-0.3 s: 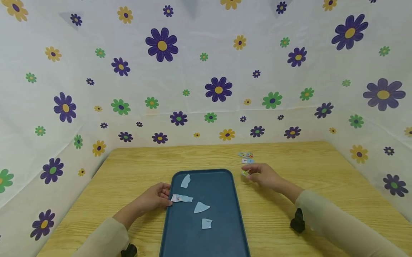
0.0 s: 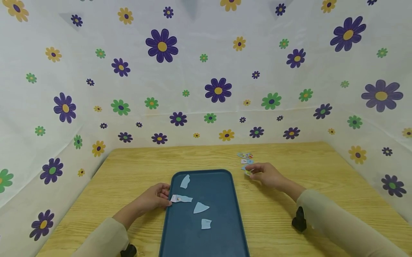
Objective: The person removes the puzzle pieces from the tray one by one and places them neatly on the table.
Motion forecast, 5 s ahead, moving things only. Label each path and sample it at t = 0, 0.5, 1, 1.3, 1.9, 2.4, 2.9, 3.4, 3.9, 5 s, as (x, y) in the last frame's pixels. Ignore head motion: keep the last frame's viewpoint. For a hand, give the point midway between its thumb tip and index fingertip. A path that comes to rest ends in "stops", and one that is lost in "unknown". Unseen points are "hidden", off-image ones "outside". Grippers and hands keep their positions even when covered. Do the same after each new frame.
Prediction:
right hand: (248, 171) (249, 171) (248, 173) (248, 172) (248, 173) (247, 170) (238, 173) (224, 180) (214, 190) (201, 203)

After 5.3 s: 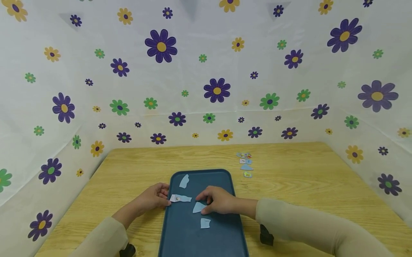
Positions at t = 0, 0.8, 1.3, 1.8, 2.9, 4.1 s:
triangular light blue puzzle piece: (199, 208) (200, 209) (199, 209) (200, 208) (207, 196) (241, 181)
right hand: (200, 204) (200, 205) (200, 205) (200, 205) (209, 190) (243, 175)

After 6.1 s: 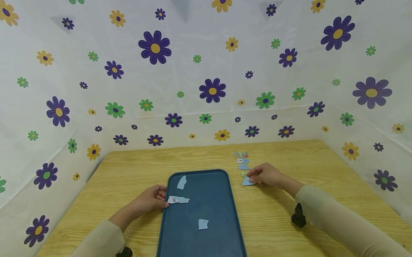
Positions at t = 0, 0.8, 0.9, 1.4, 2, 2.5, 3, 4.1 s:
right hand: (248, 176) (249, 176) (249, 176) (242, 175) (227, 185) (212, 197) (205, 212) (203, 221)

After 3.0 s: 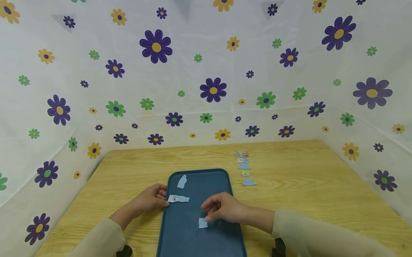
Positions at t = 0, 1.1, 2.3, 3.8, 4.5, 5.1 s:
square light blue puzzle piece: (203, 223) (203, 223) (204, 222) (227, 194) (244, 188) (253, 189)
right hand: (205, 211) (203, 220) (204, 216) (229, 189) (247, 185) (255, 185)

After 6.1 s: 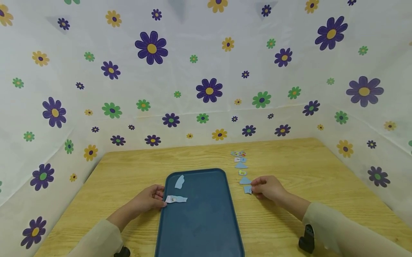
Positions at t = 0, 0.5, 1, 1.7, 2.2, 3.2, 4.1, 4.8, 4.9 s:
right hand: (251, 185) (252, 185) (247, 182) (224, 180) (203, 186) (183, 194) (179, 197) stops

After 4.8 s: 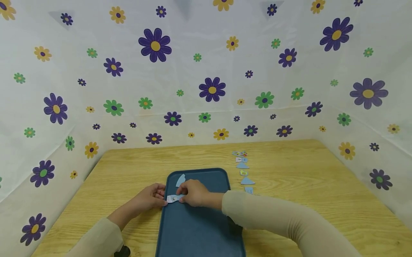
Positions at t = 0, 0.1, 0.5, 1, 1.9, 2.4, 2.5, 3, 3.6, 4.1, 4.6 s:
long blue and white puzzle piece: (176, 198) (176, 198) (176, 197) (177, 193) (184, 189) (197, 189) (200, 188) (218, 184) (237, 182) (248, 188) (252, 194)
right hand: (180, 196) (180, 195) (179, 194) (180, 191) (188, 187) (200, 186) (203, 186) (220, 182) (238, 181) (250, 186) (254, 192)

